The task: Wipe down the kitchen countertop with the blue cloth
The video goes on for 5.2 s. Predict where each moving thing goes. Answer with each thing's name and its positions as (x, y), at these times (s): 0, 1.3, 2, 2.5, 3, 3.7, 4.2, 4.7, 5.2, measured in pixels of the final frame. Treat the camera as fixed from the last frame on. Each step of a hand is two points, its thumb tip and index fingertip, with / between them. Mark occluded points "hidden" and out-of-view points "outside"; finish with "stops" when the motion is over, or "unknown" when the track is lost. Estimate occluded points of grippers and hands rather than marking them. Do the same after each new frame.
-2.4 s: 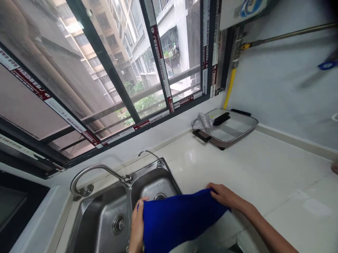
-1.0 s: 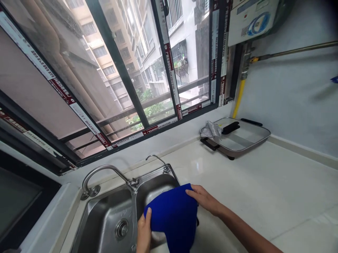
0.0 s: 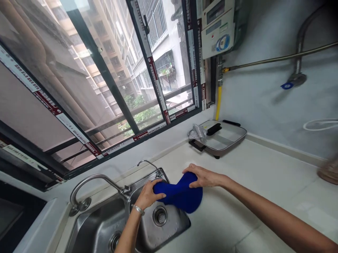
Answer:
blue cloth: (181, 193) (202, 199) (198, 199) (201, 188) (197, 194) (214, 235) (181, 184) (171, 167) (184, 191)
left hand: (164, 196)/(162, 180) (186, 231)/(192, 222) (140, 249)/(143, 247) unknown
right hand: (192, 186)/(183, 174) (230, 207)/(225, 208) (210, 191)/(214, 188) (207, 177)/(209, 175) (192, 192)/(192, 182) (211, 243)/(201, 222) (177, 189)/(174, 179) (166, 171)/(166, 163) (179, 197)/(176, 185)

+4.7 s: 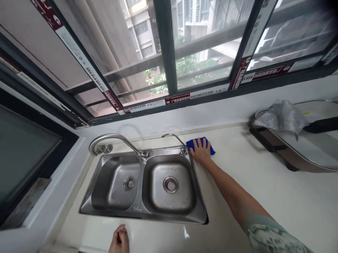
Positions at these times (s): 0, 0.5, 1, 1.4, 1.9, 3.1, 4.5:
blue cloth: (200, 147) (209, 181) (214, 240) (181, 218) (153, 214) (142, 175) (189, 197)
right hand: (191, 149)/(194, 141) (200, 184)/(201, 171) (204, 239)/(202, 220) (173, 218)/(174, 210) (145, 216)/(147, 207) (140, 178)/(138, 172) (190, 200)/(184, 196)

